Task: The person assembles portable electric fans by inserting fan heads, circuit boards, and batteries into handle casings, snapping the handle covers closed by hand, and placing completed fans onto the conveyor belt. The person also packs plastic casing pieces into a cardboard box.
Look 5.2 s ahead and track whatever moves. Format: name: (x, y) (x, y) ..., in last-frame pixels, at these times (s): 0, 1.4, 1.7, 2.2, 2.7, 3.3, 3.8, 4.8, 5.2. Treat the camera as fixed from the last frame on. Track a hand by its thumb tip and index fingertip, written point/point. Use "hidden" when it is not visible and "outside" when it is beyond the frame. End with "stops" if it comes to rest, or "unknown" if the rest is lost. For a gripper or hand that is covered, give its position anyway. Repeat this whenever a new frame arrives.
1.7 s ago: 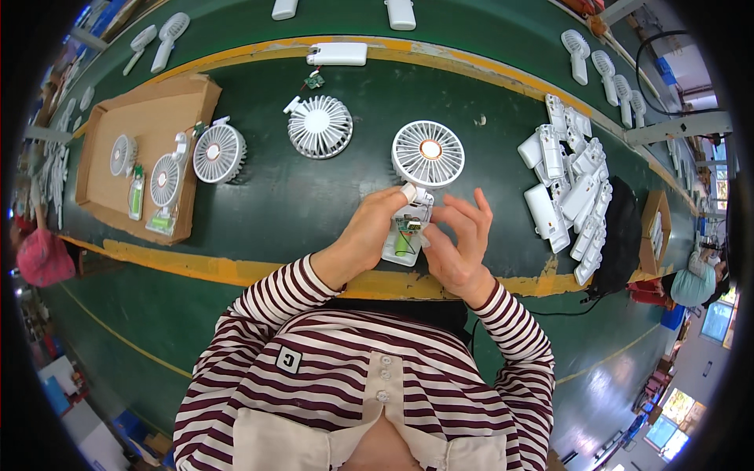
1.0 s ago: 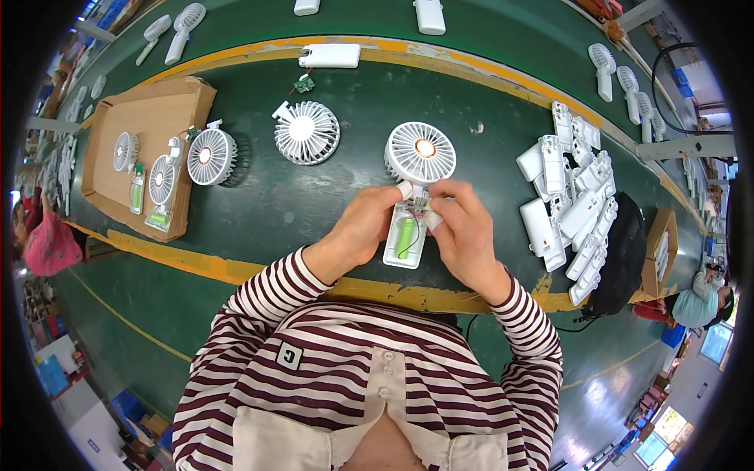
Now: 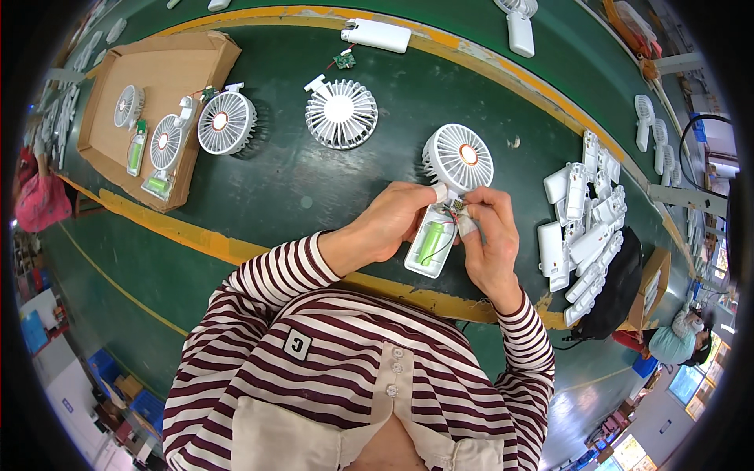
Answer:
white handheld fan: (447, 195) (447, 199) (446, 198) (440, 180) (438, 176) (434, 187) stops
small green circuit board: (455, 206) hidden hidden (445, 200) (432, 199) hidden hidden hidden hidden
white handle cover: hidden hidden hidden hidden (581, 193) (582, 188) (484, 228) (437, 228) (435, 226)
left hand: (441, 188)/(456, 204) (438, 207)/(445, 211) (441, 208)/(446, 208) (438, 196)/(445, 186) (429, 192)/(436, 183) (433, 198)/(435, 199) (436, 201)/(441, 205) (445, 197)/(451, 203) (444, 200)/(450, 203)
right hand: (469, 223)/(467, 210) (456, 230)/(459, 221) (459, 224)/(464, 217) (439, 223)/(458, 206) (432, 219)/(457, 194) (570, 202)/(581, 191) (475, 253)/(501, 223) (428, 248)/(457, 213) (425, 246)/(453, 214)

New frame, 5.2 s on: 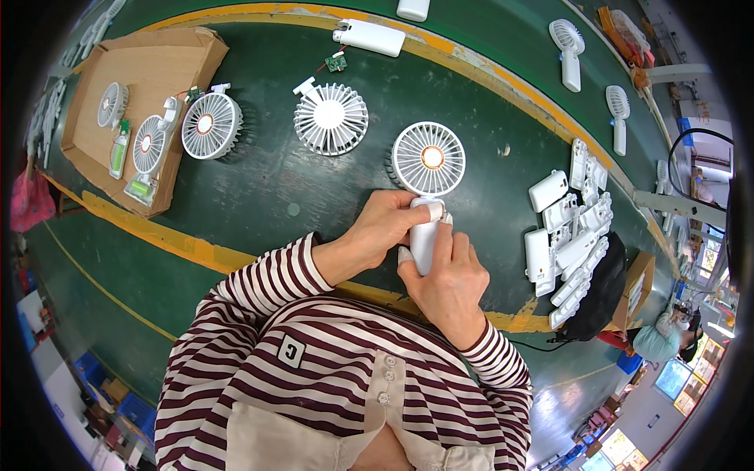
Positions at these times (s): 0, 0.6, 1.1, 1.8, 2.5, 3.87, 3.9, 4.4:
white handheld fan: (428, 195) (434, 196) (437, 205) (419, 12) (520, 12) stops
white handle cover: (425, 235) (430, 240) (432, 248) (394, 43) (511, 24) stops
round white fan head: (331, 119) (331, 119) (331, 119) (331, 119) (331, 119) (474, 221) (475, 223) (477, 227)
white handle casing with green battery: (370, 37) (370, 37) (370, 37) (371, 37) (373, 38) (412, 107) (401, 121) (398, 197)
small green circuit board: (336, 62) (336, 62) (336, 62) (336, 62) (336, 62) (463, 148) (457, 154) (444, 172)
left hand: (434, 209)/(440, 211) (432, 211)/(441, 206) (431, 231)/(441, 212) (406, 28)/(404, 29) (369, 32)/(384, 8) (395, 111)/(405, 65) (376, 127)/(393, 75) (392, 210)/(392, 147)
right hand: (414, 254)/(443, 224) (417, 242)/(423, 226) (416, 244)/(418, 225) (414, 248)/(419, 225) (327, 167)/(343, 105) (460, 239)/(483, 194) (461, 241)/(485, 198) (469, 251)/(486, 205)

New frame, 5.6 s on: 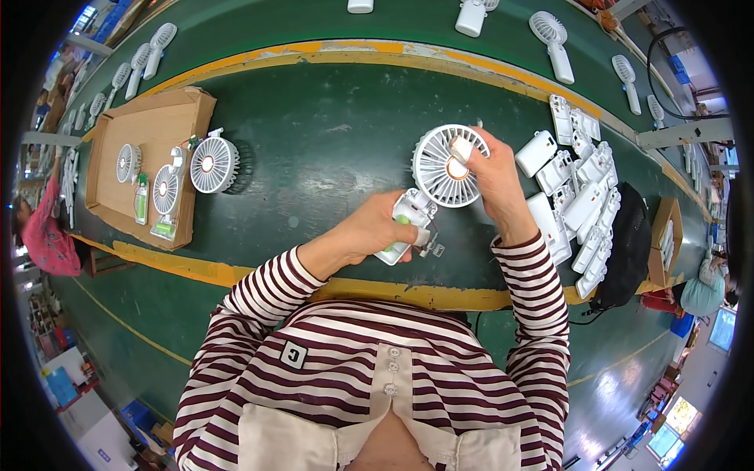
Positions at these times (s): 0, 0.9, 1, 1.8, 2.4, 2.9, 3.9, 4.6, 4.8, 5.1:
round white fan head: (450, 165) (421, 148) (424, 151) (431, 162) (427, 146) (428, 150) (432, 151) (428, 156) stops
white handle casing with green battery: (404, 226) (388, 229) (388, 231) (390, 236) (403, 228) (415, 231) (425, 232) (419, 238) stops
small green circuit board: (431, 247) (397, 192) (395, 193) (397, 193) (408, 216) (426, 197) (435, 195) hidden hidden hidden
left hand: (423, 236)/(427, 218) (401, 185)/(413, 193) (402, 190)/(415, 196) (410, 202)/(420, 208) (408, 184)/(424, 189) (410, 185)/(426, 195) (419, 184)/(436, 193) (423, 196)/(430, 207) (420, 192)/(430, 203) (424, 202)/(433, 203)
right hand: (455, 145)/(450, 137) (417, 205)/(419, 188) (415, 206)/(415, 190) (419, 207)/(419, 193) (428, 223)/(427, 218) (444, 214)/(441, 198) (457, 210)/(447, 194) (443, 218)/(436, 206) stops

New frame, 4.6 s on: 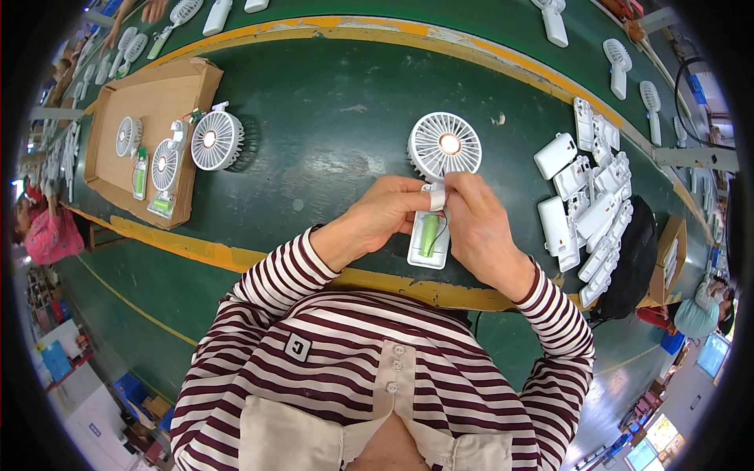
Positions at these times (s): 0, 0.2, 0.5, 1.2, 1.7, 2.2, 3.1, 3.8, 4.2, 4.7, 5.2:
round white fan head: (445, 146) (457, 147) (464, 147) (455, 132) (474, 133) (452, 121) (416, 134) (415, 139) (427, 142) (421, 144) (409, 142)
white handle casing with green battery: (430, 232) (442, 233) (450, 229) (451, 216) (463, 217) (445, 208) (413, 218) (405, 219) (411, 221) (416, 224) (401, 222)
white handle cover: (583, 122) (583, 122) (583, 122) (583, 122) (583, 122) (581, 113) (485, 202) (485, 202) (485, 202) (484, 202) (441, 228)
left hand: (438, 189)/(444, 200) (435, 184)/(444, 196) (438, 194)/(446, 196) (434, 184)/(441, 181) (429, 184)/(435, 186) (420, 188)/(428, 189) (423, 188)/(430, 188) (424, 197)/(432, 196) (428, 198)/(434, 197) (432, 199)/(437, 202) (426, 177)/(440, 193)
right hand: (457, 213)/(451, 201) (452, 214)/(452, 206) (454, 209)/(454, 201) (438, 203)/(453, 180) (464, 204)/(490, 177) (575, 124)/(583, 117) (443, 231)/(461, 194) (444, 244)/(431, 221) (440, 244)/(420, 223) (480, 233)/(502, 202) (446, 252)/(469, 211)

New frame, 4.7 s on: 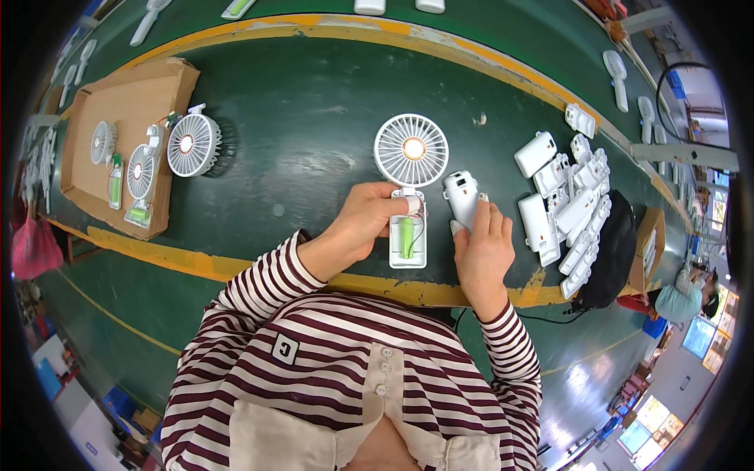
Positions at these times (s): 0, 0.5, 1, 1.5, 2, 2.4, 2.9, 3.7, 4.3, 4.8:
round white fan head: (411, 150) (402, 148) (403, 150) (409, 147) (423, 133) (428, 144) (416, 130) outside stops
white handle casing with green battery: (408, 231) (394, 230) (399, 228) (408, 225) (430, 224) (431, 233) (426, 221) outside stops
white handle cover: (465, 201) (428, 231) (410, 223) (413, 223) (420, 220) (425, 228) (422, 216) outside stops
round white fan head: outside outside outside outside outside outside outside outside (482, 18) (405, 76)
white handle casing with green battery: (239, 7) (239, 7) (239, 7) (239, 7) (239, 7) (239, 7) (239, 7) (400, 3) (435, 56) (371, 182)
small green circuit board: hidden hidden hidden hidden hidden hidden hidden (419, 1) (414, 61) (405, 157)
left hand: (414, 200)/(419, 202) (408, 178)/(421, 193) (401, 169)/(421, 193) (422, 202)/(427, 201) (413, 195)/(422, 180) (420, 215)/(429, 192) (415, 197)/(422, 181) outside (438, 43)/(436, 47) (391, 156)/(390, 154)
right hand: (461, 231)/(483, 201) (431, 253)/(453, 212) (412, 244)/(432, 209) (408, 242)/(430, 208) (407, 234)/(421, 220) (403, 234)/(405, 218) (402, 220)/(401, 211) (406, 210)/(413, 193) (434, 193)/(435, 172) (383, 102)/(431, 53)

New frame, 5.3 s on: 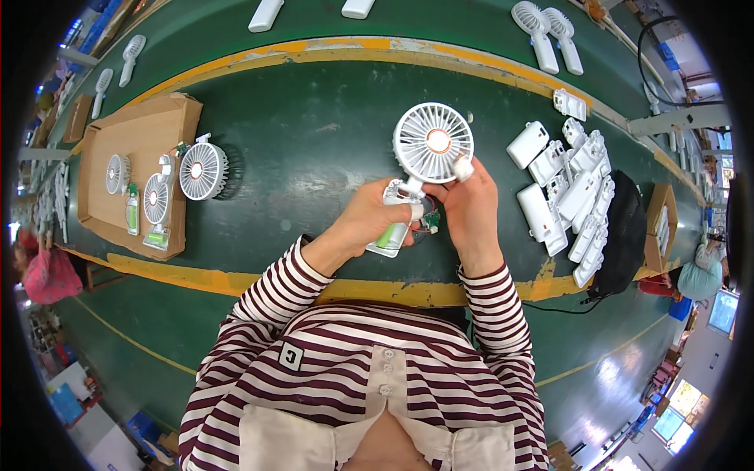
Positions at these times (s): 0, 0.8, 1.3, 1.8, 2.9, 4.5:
round white fan head: (432, 142) (423, 133) (440, 163) (423, 156) (416, 145) (413, 146)
white handle casing with green battery: (392, 221) (422, 212) (414, 242) (381, 237) (413, 225) (397, 226)
small green circuit board: (430, 219) (419, 214) (402, 201) (392, 195) (415, 196) (418, 192)
left hand: (417, 209)/(418, 198) (406, 170)/(412, 182) (418, 204)/(425, 210) (409, 193)/(421, 198) (402, 177)/(419, 182) (400, 184)/(419, 184)
right hand: (460, 159)/(446, 147) (445, 202)/(463, 180) (425, 213)/(419, 196) (418, 215)/(412, 201) (435, 212)/(432, 200) (439, 210)/(429, 194)

